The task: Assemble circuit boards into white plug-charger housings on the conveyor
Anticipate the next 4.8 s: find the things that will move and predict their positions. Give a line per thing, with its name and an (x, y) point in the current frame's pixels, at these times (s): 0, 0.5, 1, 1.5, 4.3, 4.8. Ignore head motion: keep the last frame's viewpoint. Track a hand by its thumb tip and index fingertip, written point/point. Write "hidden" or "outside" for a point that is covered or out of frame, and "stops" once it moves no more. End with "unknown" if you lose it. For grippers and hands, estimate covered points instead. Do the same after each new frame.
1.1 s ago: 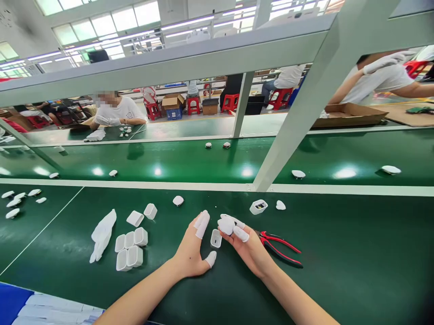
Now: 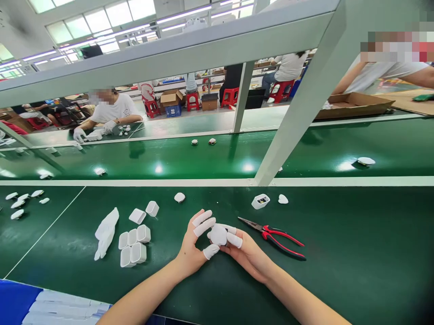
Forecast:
circuit board with white end cap: (218, 235) (216, 239) (215, 242) (223, 227) (221, 239) (221, 236)
left hand: (217, 248)/(213, 220) (214, 246)/(217, 232) (215, 251)/(217, 234) (215, 246)/(211, 209) unknown
right hand: (225, 232)/(214, 229) (222, 234)/(211, 237) (220, 239)/(209, 241) (225, 235)/(223, 216) (224, 248)/(218, 233) (223, 246)/(216, 235)

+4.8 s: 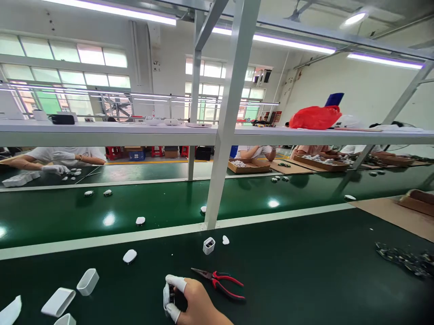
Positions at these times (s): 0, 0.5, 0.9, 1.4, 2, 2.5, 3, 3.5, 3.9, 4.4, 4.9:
circuit board with white end cap: (169, 294) (166, 297) (172, 283) (172, 279) (162, 295) stops
right hand: (170, 308)/(164, 295) (169, 307)/(161, 279) (171, 292)/(169, 268) (172, 280)/(171, 265) (167, 303)/(158, 281) (168, 303)/(158, 284) (167, 307)/(157, 284) (167, 301)/(158, 281) stops

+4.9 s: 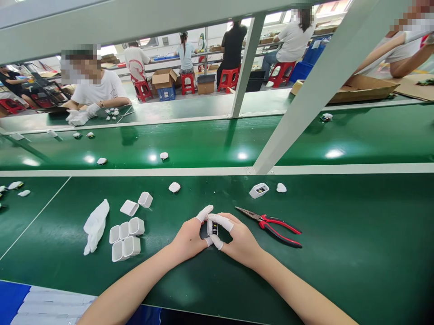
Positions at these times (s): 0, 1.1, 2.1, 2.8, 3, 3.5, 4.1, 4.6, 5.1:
left hand: (210, 238)/(211, 206) (211, 238)/(212, 206) (211, 238)/(211, 206) (214, 238)/(212, 208) (214, 238)/(212, 208) (213, 238)/(211, 208) (211, 238)/(212, 208) (211, 238)/(212, 208) (213, 238)/(215, 219)

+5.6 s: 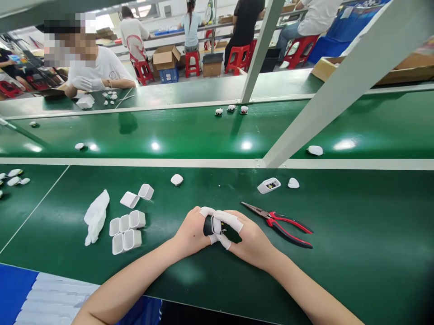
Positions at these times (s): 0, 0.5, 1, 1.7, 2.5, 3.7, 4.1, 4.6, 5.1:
left hand: (215, 234)/(216, 219) (213, 235)/(216, 221) (214, 233)/(217, 220) (213, 234)/(217, 220) (213, 234)/(217, 220) (219, 235)/(215, 220) (218, 228)/(210, 227) (218, 232)/(206, 232) (219, 239)/(209, 219)
right hand: (224, 231)/(213, 214) (223, 231)/(211, 212) (225, 227)/(216, 210) (223, 227)/(214, 208) (224, 228)/(213, 210) (229, 228)/(219, 216) (228, 232)/(216, 223) (221, 235)/(216, 219) (232, 229)/(228, 209)

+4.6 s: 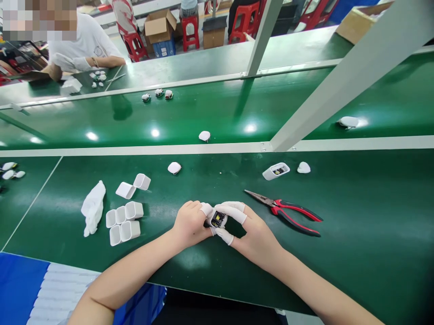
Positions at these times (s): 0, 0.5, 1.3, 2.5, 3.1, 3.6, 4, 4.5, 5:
circuit board with white end cap: (218, 218) (227, 215) (217, 228) (224, 212) (217, 213) stops
left hand: (219, 222)/(206, 222) (219, 230)/(209, 209) (207, 220)/(209, 236) (216, 222)/(214, 187) stops
right hand: (222, 226)/(216, 209) (234, 221)/(229, 199) (226, 236)/(218, 219) (227, 222)/(220, 200) (223, 221)/(212, 201) (222, 218)/(210, 200) stops

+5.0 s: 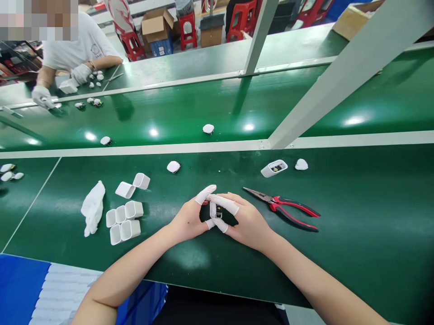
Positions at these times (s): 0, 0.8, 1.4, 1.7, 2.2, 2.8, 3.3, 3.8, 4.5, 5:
left hand: (214, 220)/(214, 187) (213, 219)/(213, 187) (216, 218)/(214, 187) (217, 218)/(215, 188) (215, 218)/(220, 204) (214, 218)/(219, 197) (216, 220)/(218, 190) stops
right hand: (220, 216)/(208, 198) (216, 218)/(209, 197) (216, 211)/(209, 197) (216, 210)/(211, 191) (216, 212)/(208, 188) (217, 208)/(209, 190) (219, 206)/(209, 189) (219, 208)/(204, 198) (220, 207)/(208, 196) (221, 207)/(210, 196)

